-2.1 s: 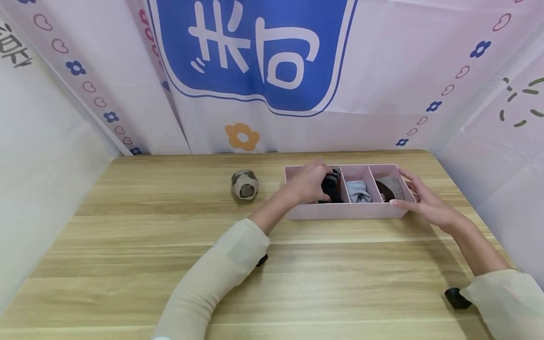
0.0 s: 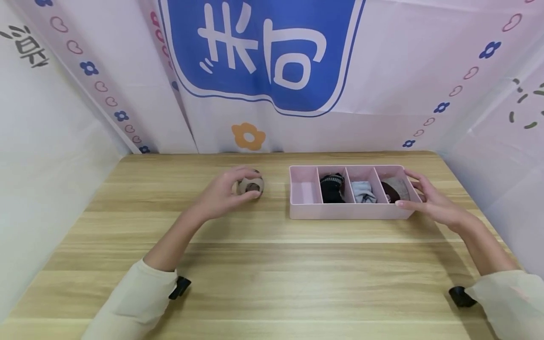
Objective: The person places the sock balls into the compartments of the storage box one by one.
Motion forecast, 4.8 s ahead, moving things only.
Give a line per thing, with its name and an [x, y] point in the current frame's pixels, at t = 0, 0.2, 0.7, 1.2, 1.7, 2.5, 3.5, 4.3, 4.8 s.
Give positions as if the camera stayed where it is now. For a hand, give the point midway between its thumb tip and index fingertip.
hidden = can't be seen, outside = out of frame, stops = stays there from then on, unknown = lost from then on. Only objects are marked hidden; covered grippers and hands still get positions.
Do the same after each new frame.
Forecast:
beige and brown patterned sock ball: [251, 185] [250, 184] [251, 184] [251, 183] [251, 183] [250, 185] [251, 184] [260, 181] [269, 178]
left hand: [252, 186] [246, 186] [239, 185] [232, 180] [242, 177] [242, 181] [242, 181] [253, 178] [261, 176]

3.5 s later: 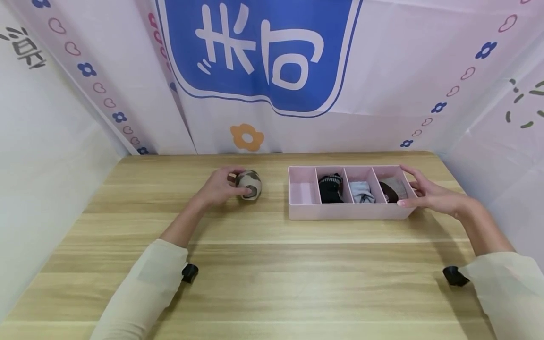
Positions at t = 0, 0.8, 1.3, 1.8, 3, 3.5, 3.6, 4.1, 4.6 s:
beige and brown patterned sock ball: [249, 185] [259, 181] [267, 179] [276, 176] [301, 178] [304, 181] [304, 181] [303, 185] [304, 188]
left hand: [241, 182] [251, 178] [259, 176] [268, 175] [296, 178] [301, 180] [300, 180] [299, 184] [300, 189]

